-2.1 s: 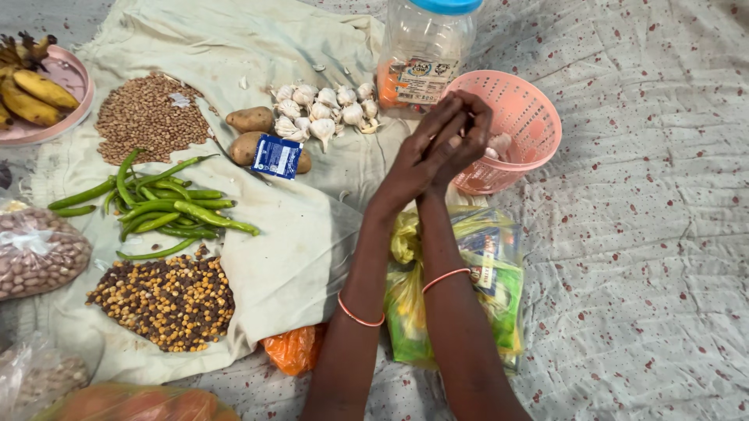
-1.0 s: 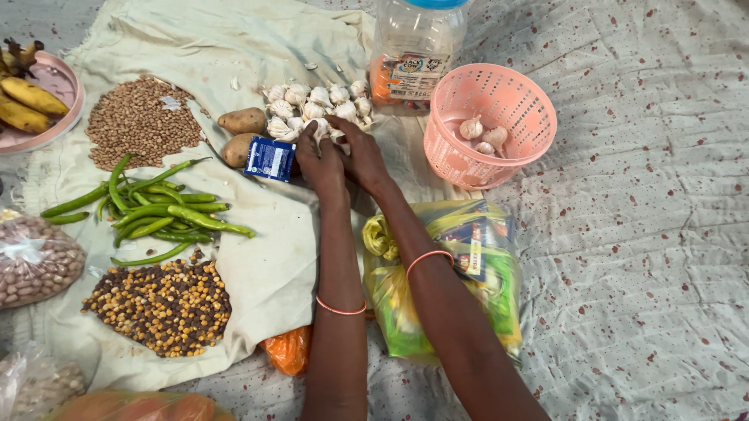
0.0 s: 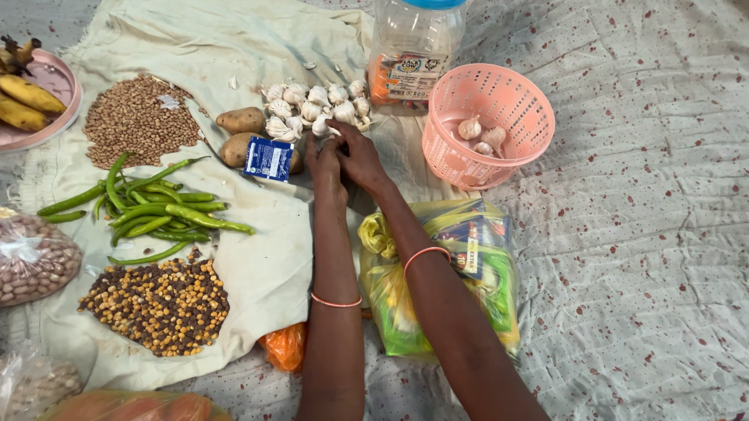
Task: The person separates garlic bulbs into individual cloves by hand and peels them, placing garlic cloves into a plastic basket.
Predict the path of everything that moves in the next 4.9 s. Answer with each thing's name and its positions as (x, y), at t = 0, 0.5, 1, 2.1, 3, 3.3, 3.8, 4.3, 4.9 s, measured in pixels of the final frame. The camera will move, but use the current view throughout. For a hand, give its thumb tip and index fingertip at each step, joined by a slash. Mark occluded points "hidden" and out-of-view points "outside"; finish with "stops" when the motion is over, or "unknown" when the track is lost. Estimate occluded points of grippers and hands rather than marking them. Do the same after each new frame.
white garlic bulb: (322, 126) (331, 123) (358, 103) (474, 153) (474, 153) (474, 153) hidden hidden hidden
blue sachet: (268, 159) (268, 159) (268, 159) (268, 159) (268, 159) (268, 159) (281, 159) (252, 189) (250, 193)
brown potato: (295, 163) (295, 163) (295, 163) (295, 163) (295, 163) (295, 163) (295, 163) (295, 163) (280, 169)
left hand: (333, 142)/(312, 132) (329, 139)/(323, 126) (350, 123)/(336, 98) (453, 145)/(449, 96) (423, 145)/(422, 107) (407, 150)/(406, 113) (351, 161)/(348, 135) (294, 197)/(289, 191) (271, 201)/(265, 197)
right hand: (335, 151)/(328, 121) (336, 145)/(337, 111) (352, 120)/(364, 89) (439, 106)/(426, 75) (417, 102)/(391, 93) (407, 114)/(384, 105) (375, 152)/(372, 157) (353, 197)/(353, 189) (300, 195)/(304, 165)

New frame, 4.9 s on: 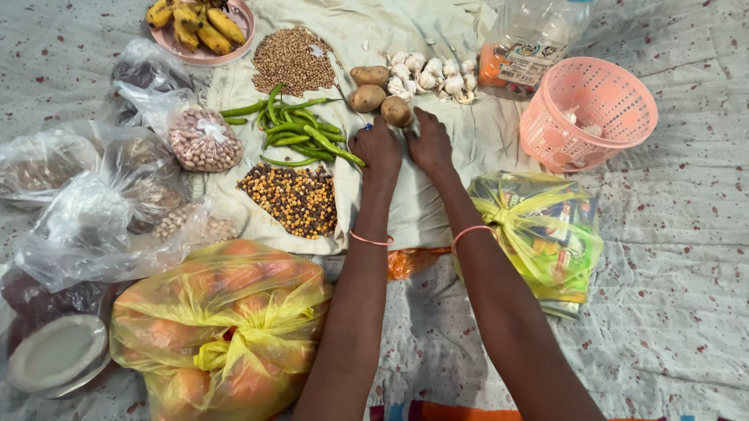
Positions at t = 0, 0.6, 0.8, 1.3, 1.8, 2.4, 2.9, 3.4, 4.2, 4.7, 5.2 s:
white garlic bulb: hidden (411, 88) (411, 88) (419, 80) (426, 93) (495, 44) (591, 69) (578, 112) hidden hidden hidden
brown potato: (396, 111) (378, 115) stops
left hand: (390, 131)/(385, 127) (417, 98)/(407, 78) (413, 88)/(400, 72) (422, 86)/(408, 69) (409, 86)/(412, 77) (472, 76)/(479, 49) (537, 102)/(546, 68) (532, 97)/(539, 67) (430, 88)/(435, 81) (451, 90)/(447, 79) (448, 89)/(443, 76)
right hand: (410, 133)/(418, 109) (407, 133)/(402, 122) (427, 117)/(431, 100) (422, 97)/(418, 90) (420, 104)/(421, 93) (485, 61)/(493, 48) (547, 65)/(567, 58) (552, 67)/(594, 68) (498, 82)/(506, 75) (469, 91)/(470, 76) (466, 85)/(473, 68)

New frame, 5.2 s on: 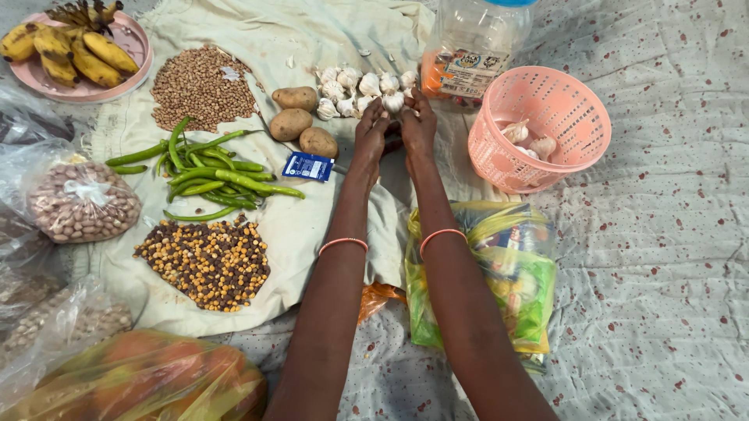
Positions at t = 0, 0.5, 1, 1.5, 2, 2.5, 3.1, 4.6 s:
white garlic bulb: (393, 102) (395, 104) (394, 99) (394, 89) (388, 81) (441, 67) (521, 151) hidden
left hand: (386, 115)/(380, 99) (385, 116)/(390, 104) (385, 113)/(380, 97) (391, 105)/(382, 90) (383, 100)/(375, 78) (433, 110)/(425, 70) (484, 152)/(494, 106) (380, 115)/(377, 96)
right hand: (405, 109)/(412, 89) (400, 107)/(401, 92) (406, 105)/(412, 82) (408, 94)/(407, 82) (406, 83)/(401, 75) (454, 83)/(440, 69) (466, 128)/(459, 99) (402, 103)/(397, 100)

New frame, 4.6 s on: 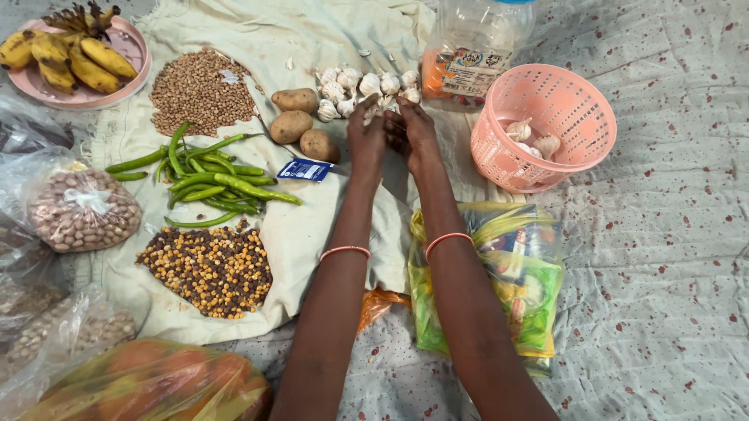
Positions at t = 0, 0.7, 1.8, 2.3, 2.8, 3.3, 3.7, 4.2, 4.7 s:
white garlic bulb: (346, 108) (372, 105) (383, 87) (386, 78) (475, 76) (513, 127) (513, 127) hidden hidden
left hand: (380, 117)/(377, 98) (366, 123)/(362, 103) (384, 104)/(375, 85) (383, 100)/(378, 78) (458, 136)/(468, 91) (476, 141)/(496, 112) (469, 147)/(482, 111) (451, 141)/(460, 113) (362, 110)/(345, 87)
right hand: (403, 104)/(397, 101) (397, 93)/(394, 92) (397, 102)/(402, 79) (400, 92)/(405, 71) (480, 92)/(464, 70) (500, 97)/(480, 67) (496, 95)/(468, 68) (485, 87)/(451, 71) (432, 78)/(389, 74)

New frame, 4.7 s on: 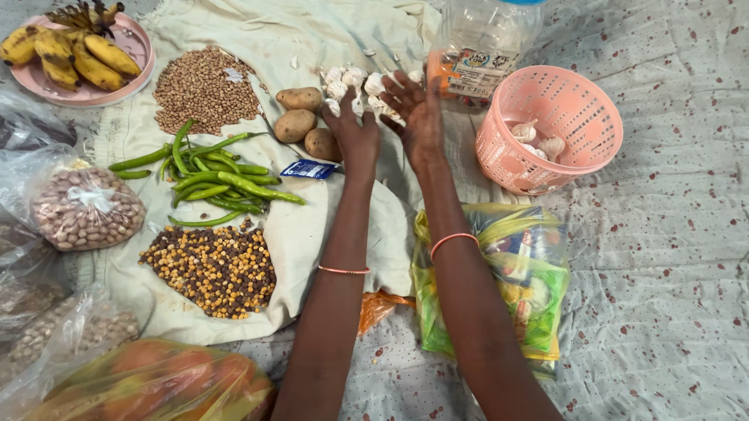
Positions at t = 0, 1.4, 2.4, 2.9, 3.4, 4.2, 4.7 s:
white garlic bulb: (332, 108) (358, 117) (368, 119) (375, 153) (377, 124) (417, 82) (498, 77)
left hand: (367, 110)/(351, 87) (362, 127)/(365, 105) (365, 113)/(357, 101) (349, 105)/(345, 102) (367, 120)/(357, 92) (404, 105)/(404, 84) (483, 149)/(499, 100)
right hand: (438, 79)/(395, 75) (397, 92)/(375, 89) (378, 109)/(378, 109) (378, 126)/(377, 131) (386, 117)/(380, 110) (431, 80)/(431, 71) (467, 119)/(444, 108)

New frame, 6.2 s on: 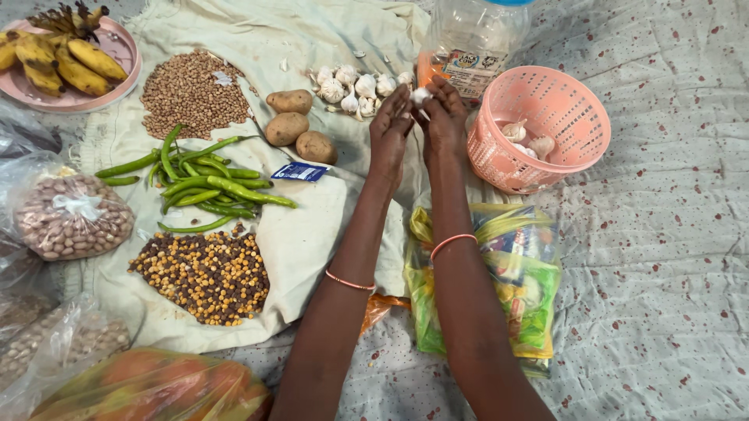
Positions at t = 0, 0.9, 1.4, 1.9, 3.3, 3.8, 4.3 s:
white garlic bulb: (420, 97) (506, 181) hidden hidden (530, 139) hidden hidden
left hand: (407, 121)/(403, 90) (497, 145)/(528, 115) (493, 164)/(504, 156) (468, 169)/(470, 158) (524, 167)/(537, 119) (472, 142)/(486, 121) (408, 133)/(408, 119)
right hand: (426, 104)/(435, 83) (486, 99)/(468, 78) (408, 118)/(400, 114) (493, 183)/(488, 184) (551, 127)/(569, 108) (484, 140)/(489, 127) (427, 165)/(425, 159)

